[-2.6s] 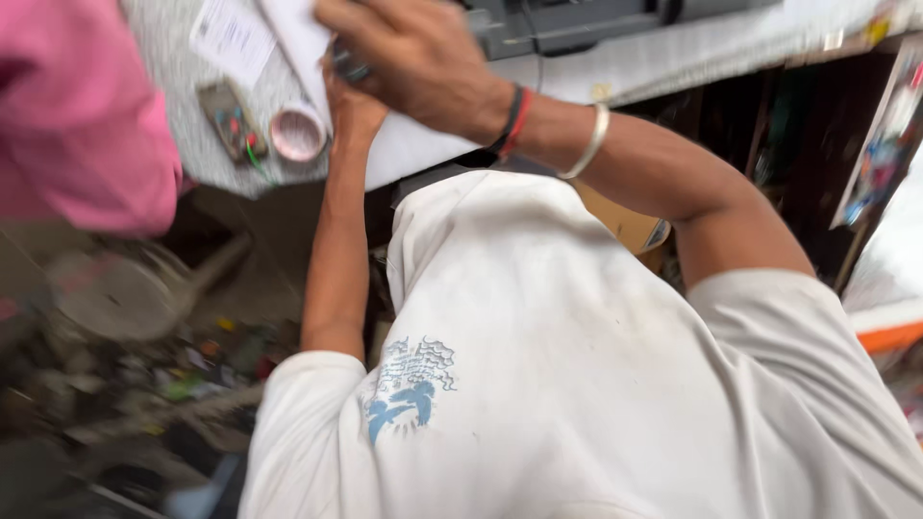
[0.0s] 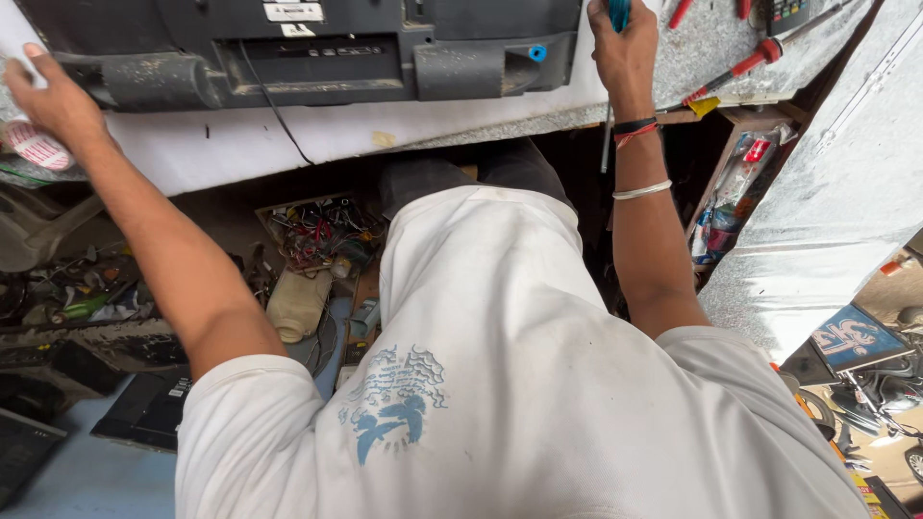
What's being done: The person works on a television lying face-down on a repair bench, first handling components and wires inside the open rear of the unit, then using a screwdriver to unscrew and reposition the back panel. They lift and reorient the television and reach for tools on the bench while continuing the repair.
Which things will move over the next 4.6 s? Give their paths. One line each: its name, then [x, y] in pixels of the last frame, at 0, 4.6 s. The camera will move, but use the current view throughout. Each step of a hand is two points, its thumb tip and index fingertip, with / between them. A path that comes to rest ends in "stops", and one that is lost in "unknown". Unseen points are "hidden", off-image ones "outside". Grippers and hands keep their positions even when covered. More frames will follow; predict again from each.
long screwdriver with teal handle: [616, 32] [589, 123]
large black flat-screen television: [310, 29] [263, 41]
white foam sheet: [310, 133] [183, 202]
left hand: [5, 6]/outside [595, 79]/[608, 72]
right hand: outside/[597, 8] [571, 125]/[580, 129]

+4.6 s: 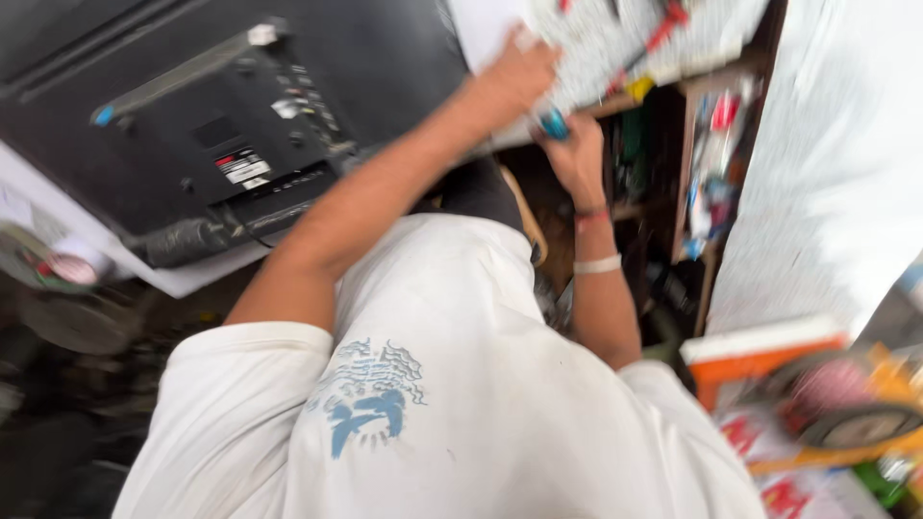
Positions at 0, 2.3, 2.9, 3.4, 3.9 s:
long screwdriver with teal handle: [554, 125] [608, 119] [620, 81] [589, 107] [568, 105]
left hand: [541, 86]/[553, 75] [35, 215]/[44, 227] [268, 200]/[282, 190] [389, 182]/[403, 171] [393, 183]/[404, 172]
right hand: [535, 132]/[547, 132] [562, 76]/[588, 66] [662, 35]/[622, 44] [669, 60]/[638, 66] [651, 61]/[617, 73]

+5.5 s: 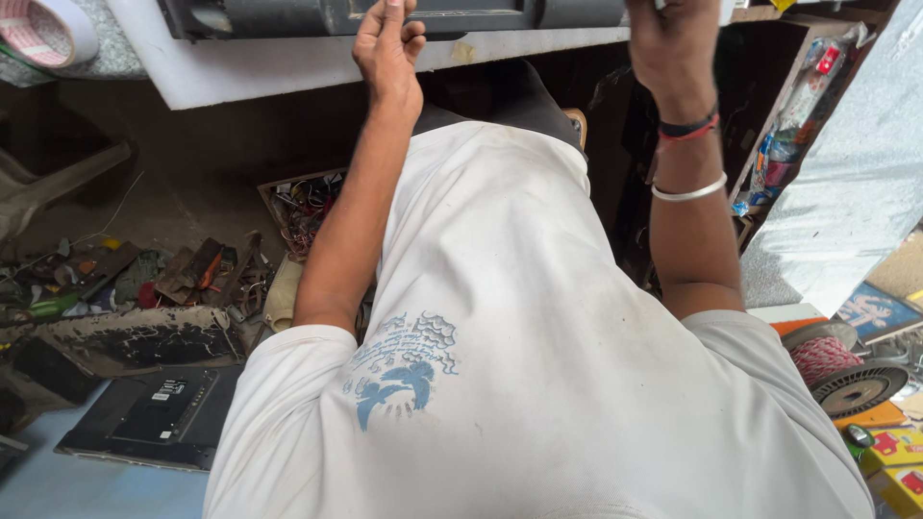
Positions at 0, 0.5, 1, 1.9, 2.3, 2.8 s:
long screwdriver with teal handle: hidden hidden [792, 48] hidden hidden [573, 3]
left hand: outside outside outside [464, 21]/[468, 18] [468, 23]/[471, 16] [474, 16]/outside

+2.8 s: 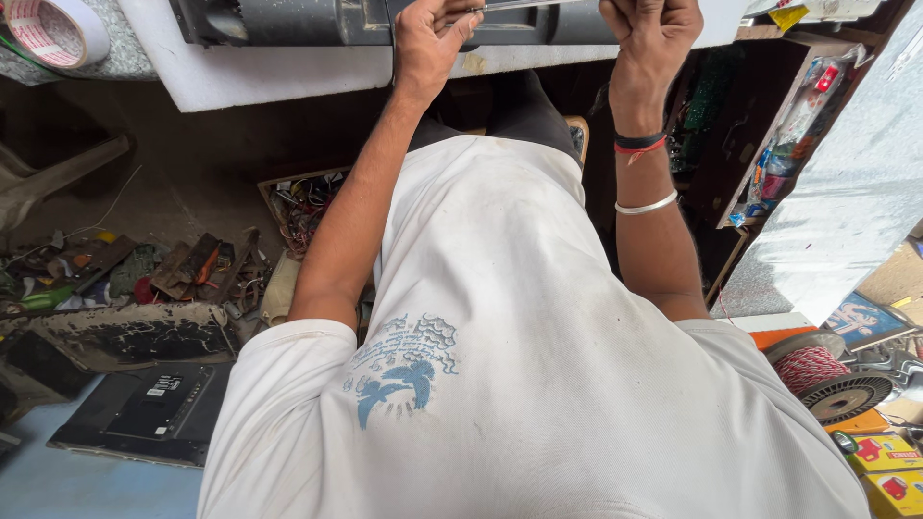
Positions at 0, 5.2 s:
long screwdriver with teal handle: [577, 1] outside
right hand: outside/[631, 9] outside

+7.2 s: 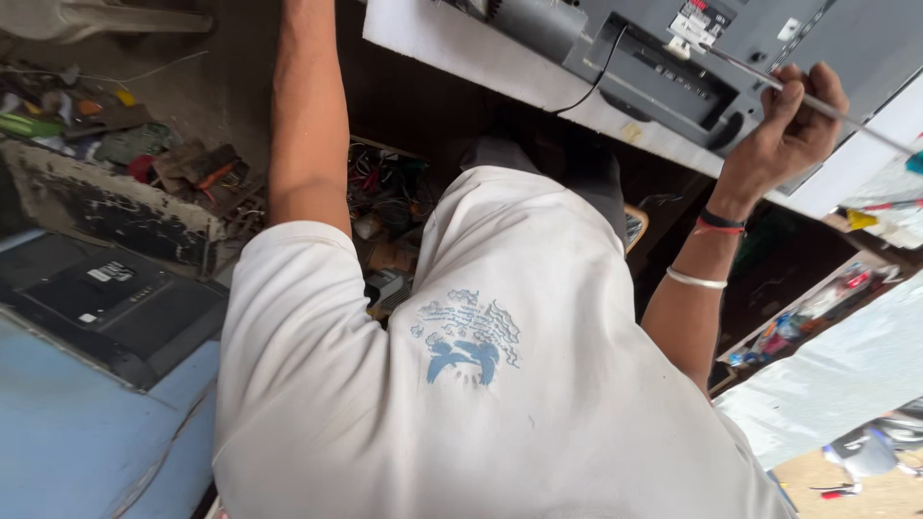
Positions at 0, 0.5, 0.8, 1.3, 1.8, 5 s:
long screwdriver with teal handle: [851, 124] [884, 155] [882, 198] [902, 279] [892, 342] hidden
right hand: [795, 81]/[820, 64] [807, 93]/[831, 76] [811, 122]/[836, 108] [835, 218]/[853, 222] [850, 288]/[853, 294] [752, 215]/[741, 231]

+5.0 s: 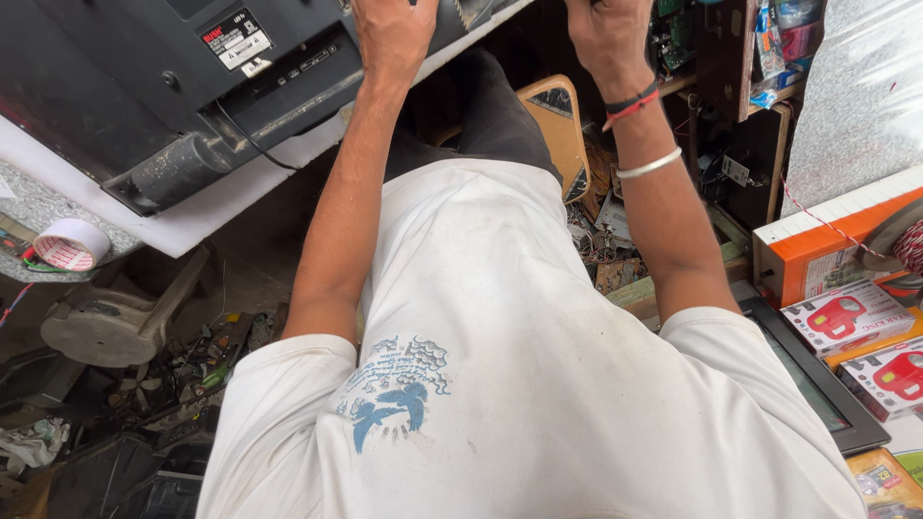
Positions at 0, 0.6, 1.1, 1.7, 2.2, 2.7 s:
long screwdriver with teal handle: hidden [597, 70] [594, 49] outside outside outside
right hand: outside/[578, 1] [539, 28]/[548, 16] [538, 11]/outside outside unknown

